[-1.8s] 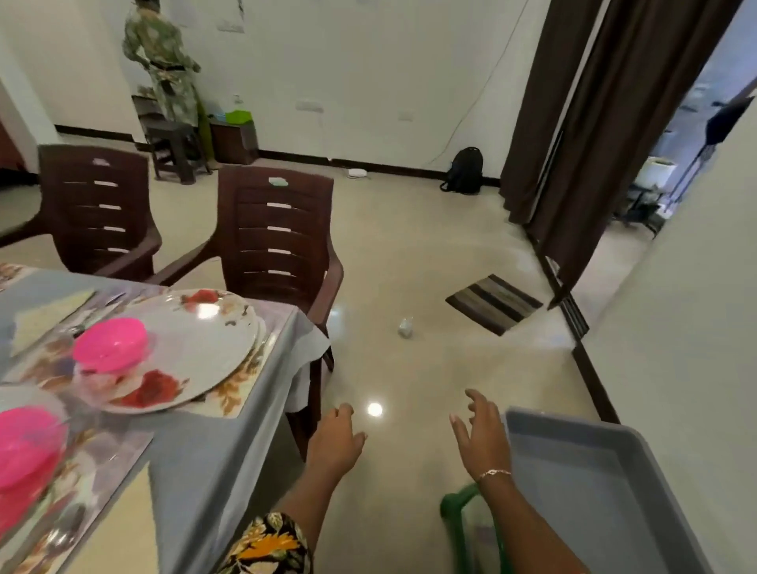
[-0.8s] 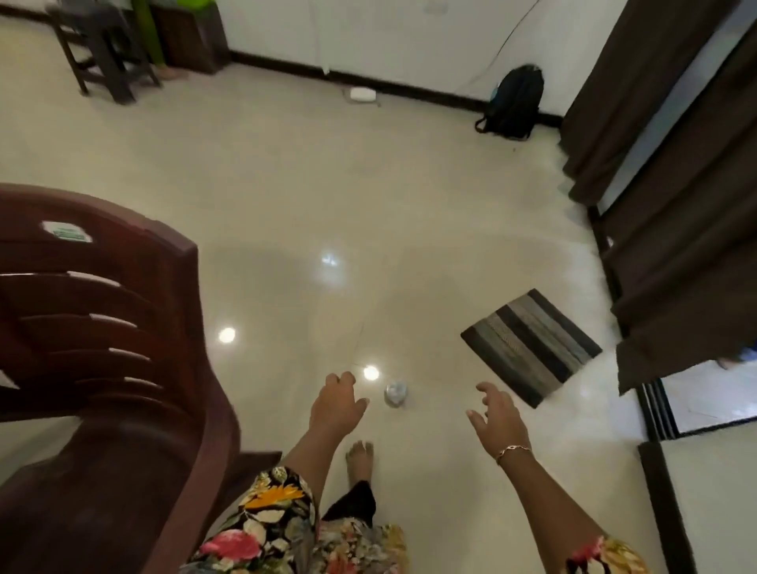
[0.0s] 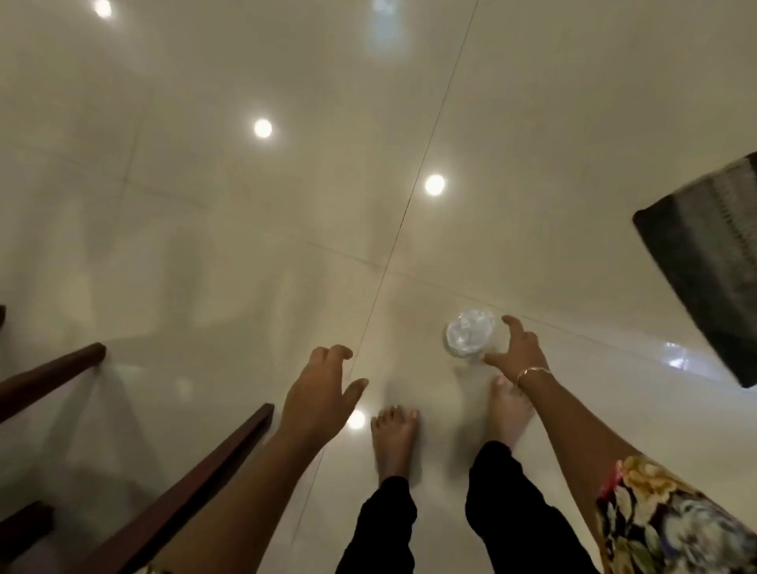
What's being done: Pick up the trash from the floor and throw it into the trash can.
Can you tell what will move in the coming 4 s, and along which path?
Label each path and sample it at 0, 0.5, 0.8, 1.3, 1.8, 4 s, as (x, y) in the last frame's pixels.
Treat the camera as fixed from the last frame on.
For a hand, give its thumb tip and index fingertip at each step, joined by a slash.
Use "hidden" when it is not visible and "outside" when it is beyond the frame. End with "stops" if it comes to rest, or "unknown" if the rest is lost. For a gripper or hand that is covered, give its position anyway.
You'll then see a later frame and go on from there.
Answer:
crumpled clear plastic wrap: (470, 333) (472, 335) (498, 313) outside hidden outside
left hand: (365, 374)/(350, 347) (374, 386)/(358, 361) (385, 380)/(353, 345) outside unknown
right hand: (480, 359)/(502, 320) (494, 347)/(485, 332) (547, 328)/(532, 301) unknown

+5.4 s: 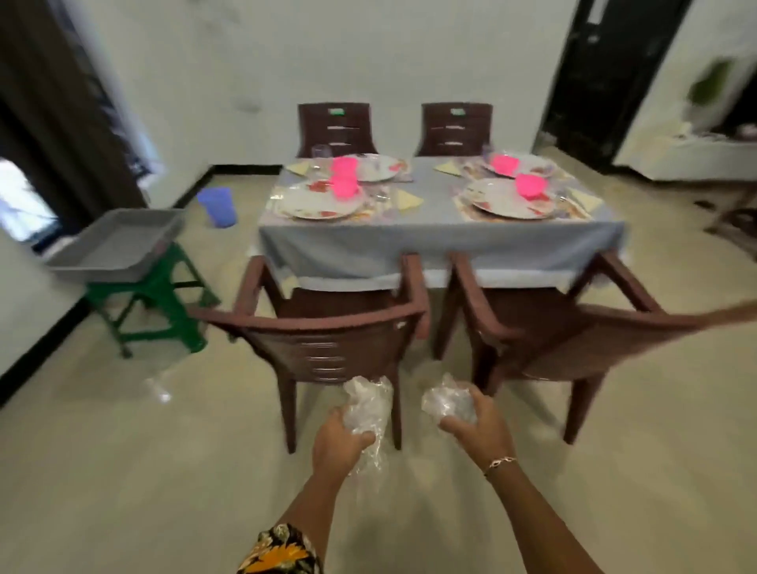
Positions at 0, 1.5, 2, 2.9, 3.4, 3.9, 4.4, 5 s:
crumpled clear plastic wrap: (448, 402) (157, 207) (199, 167) (219, 133) (214, 142) (208, 158) (201, 157) hidden
crumpled clear plastic bag: (368, 412) (104, 219) (159, 184) (186, 147) (181, 140) (186, 149) hidden hidden
left hand: (376, 435)/(355, 412) (99, 216)/(87, 214) (157, 179)/(149, 184) (190, 144)/(182, 150) (183, 138)/(175, 145) (190, 152)/(182, 159) (196, 154)/(190, 165) (229, 134)/(227, 138)
right hand: (432, 424)/(445, 391) (141, 206)/(155, 197) (187, 170)/(195, 162) (209, 128)/(221, 131) (207, 138)/(215, 138) (205, 152)/(215, 153) (215, 156)/(224, 157) (242, 133)/(249, 135)

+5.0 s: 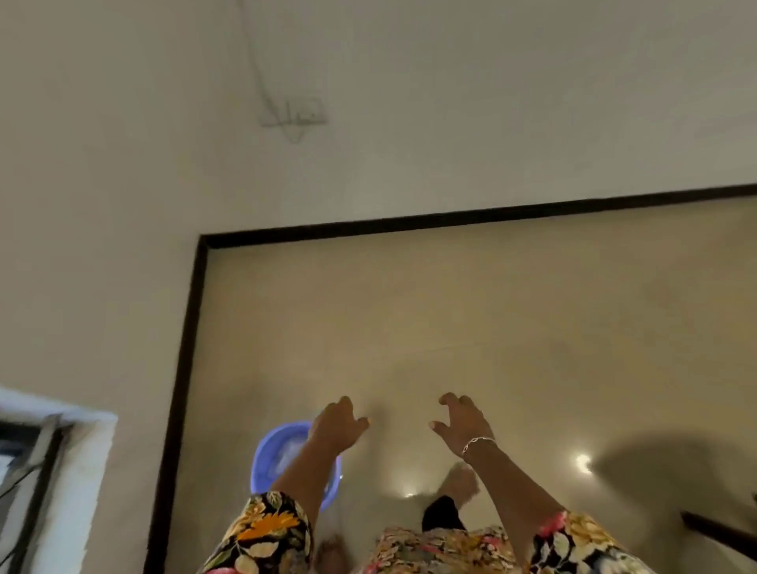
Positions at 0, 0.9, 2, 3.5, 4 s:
left hand: (366, 416)/(346, 409) outside/(741, 266) outside outside outside
right hand: (430, 421)/(440, 400) outside outside outside outside

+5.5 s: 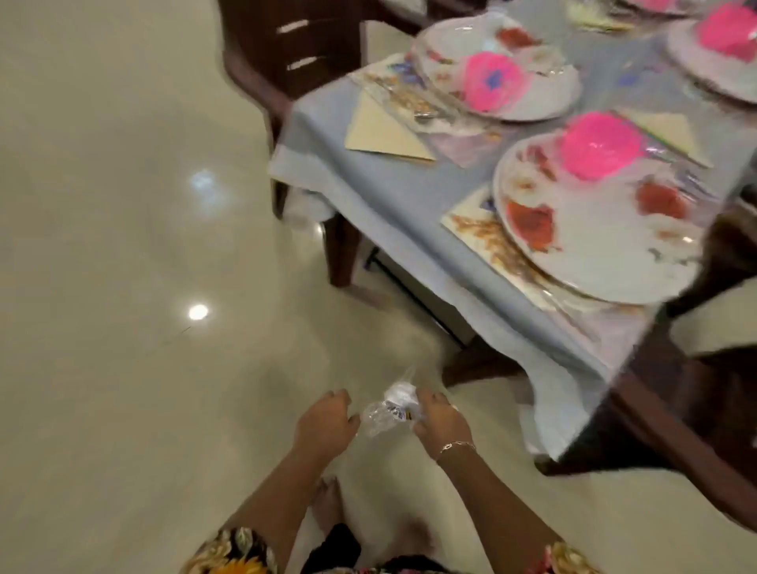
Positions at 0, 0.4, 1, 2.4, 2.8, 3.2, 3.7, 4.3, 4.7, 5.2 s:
clear plastic wrapper with printed label: (395, 406) outside outside outside outside outside outside outside outside hidden
left hand: (357, 408)/(348, 392) outside/(570, 546) outside outside outside outside outside outside outside outside
right hand: (413, 405)/(411, 396) outside outside outside outside outside outside outside outside outside

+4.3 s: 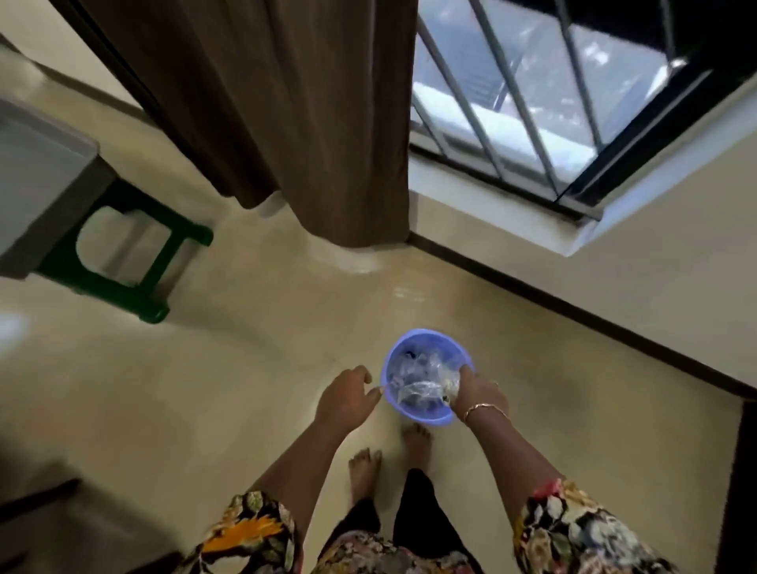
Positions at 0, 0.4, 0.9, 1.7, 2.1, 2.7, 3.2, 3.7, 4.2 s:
clear plastic wrapper with printed label: (431, 389) (406, 366) hidden hidden hidden hidden hidden hidden hidden
left hand: (380, 384)/(366, 377) (365, 378)/(352, 374) (254, 414)/(242, 413) outside outside outside outside outside outside
right hand: (450, 395)/(461, 371) (452, 361)/(455, 342) (362, 376)/(349, 352) outside outside outside outside outside outside

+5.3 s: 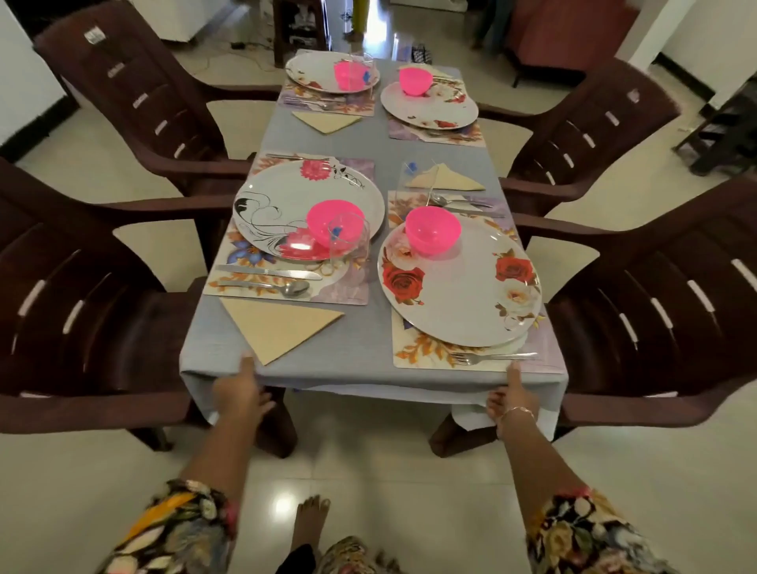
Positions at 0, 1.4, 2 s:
left hand: (250, 354)/(249, 374) (323, 367)/(331, 384) (324, 371)/(331, 390)
right hand: (510, 360)/(496, 389) (438, 371)/(434, 385) (439, 376)/(436, 390)

